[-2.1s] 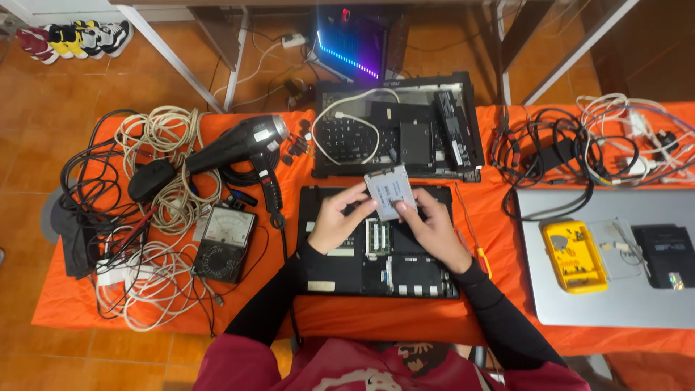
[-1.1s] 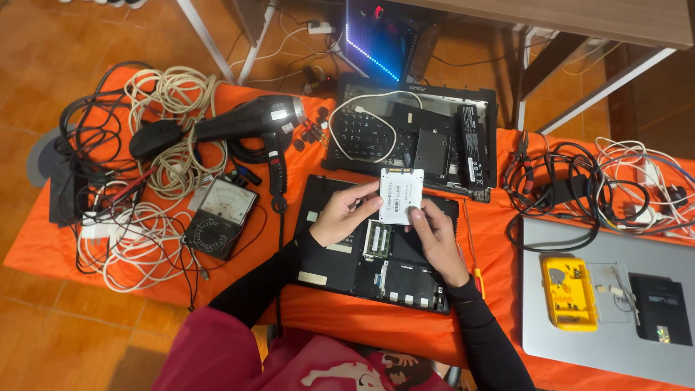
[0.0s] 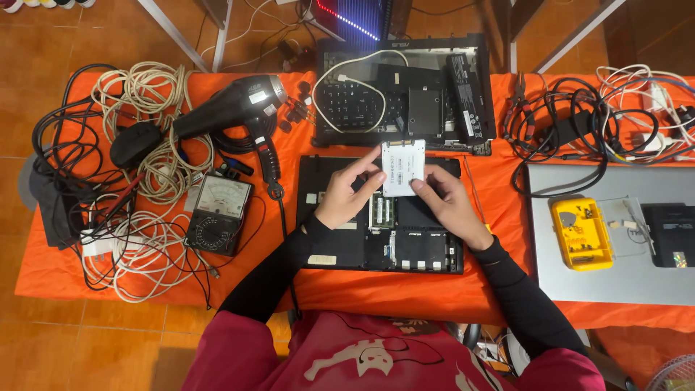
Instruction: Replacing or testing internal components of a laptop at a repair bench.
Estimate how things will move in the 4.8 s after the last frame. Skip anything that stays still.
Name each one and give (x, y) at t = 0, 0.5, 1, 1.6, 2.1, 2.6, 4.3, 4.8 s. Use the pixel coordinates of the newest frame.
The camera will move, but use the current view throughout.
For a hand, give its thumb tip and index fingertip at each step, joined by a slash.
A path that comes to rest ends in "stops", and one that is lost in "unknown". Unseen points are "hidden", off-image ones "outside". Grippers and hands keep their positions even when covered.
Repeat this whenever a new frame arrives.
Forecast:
left hand: (382, 179)/(381, 146) (379, 179)/(374, 141) (390, 204)/(375, 141) stops
right hand: (415, 185)/(409, 179) (412, 187)/(405, 171) (414, 188)/(406, 167) stops

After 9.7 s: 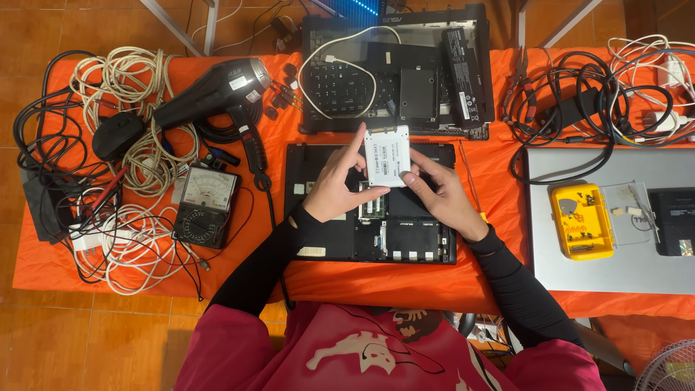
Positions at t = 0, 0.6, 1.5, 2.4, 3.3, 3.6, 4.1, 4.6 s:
silver SSD with white label: (388, 156) (388, 156) (391, 158) (394, 151) (396, 149) (396, 150) (394, 146) (416, 162)
left hand: (384, 192)/(361, 124) (385, 192)/(363, 124) (384, 187)/(361, 124) (382, 185)/(372, 136) (379, 180)/(372, 138) (381, 181)/(373, 139) (381, 182)/(370, 136) (382, 178)/(359, 129)
right hand: (405, 178)/(404, 147) (406, 178)/(404, 147) (406, 182)/(406, 154) (402, 185)/(411, 143) (406, 182)/(417, 139) (407, 181)/(418, 139) (412, 174)/(418, 136) (437, 188)/(435, 154)

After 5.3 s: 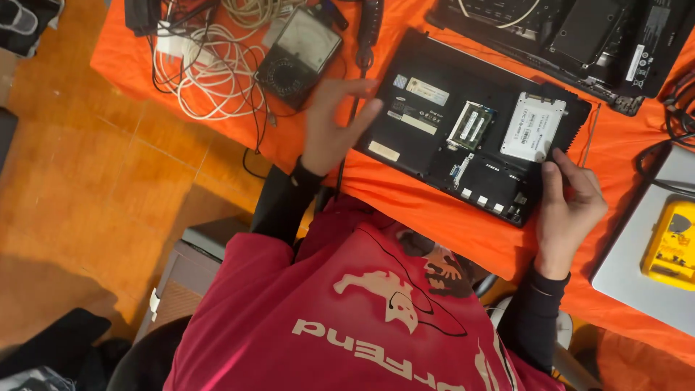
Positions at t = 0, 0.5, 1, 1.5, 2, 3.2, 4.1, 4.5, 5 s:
red multimeter probe: hidden hidden outside outside hidden (647, 97) (587, 113) (582, 114) (584, 119)
black multimeter probe: hidden hidden hidden outside (493, 168) (518, 65) (540, 54) (536, 66) (525, 63)
left hand: (376, 104)/(371, 83) (179, 1)/(171, 5) (189, 9)/outside outside (451, 153)/(488, 147) (520, 81)/(589, 42) (553, 56)/(556, 62) (549, 74)/(548, 78) (529, 58)/(527, 65)
right hand: (548, 170)/(555, 155) (567, 173)/(550, 167) (571, 175)/(560, 168) (564, 165)/(567, 150) (473, 159)/(472, 120) (653, 100)/(653, 94) (588, 93)/(581, 89) (585, 95)/(580, 88) (584, 98)/(580, 88)

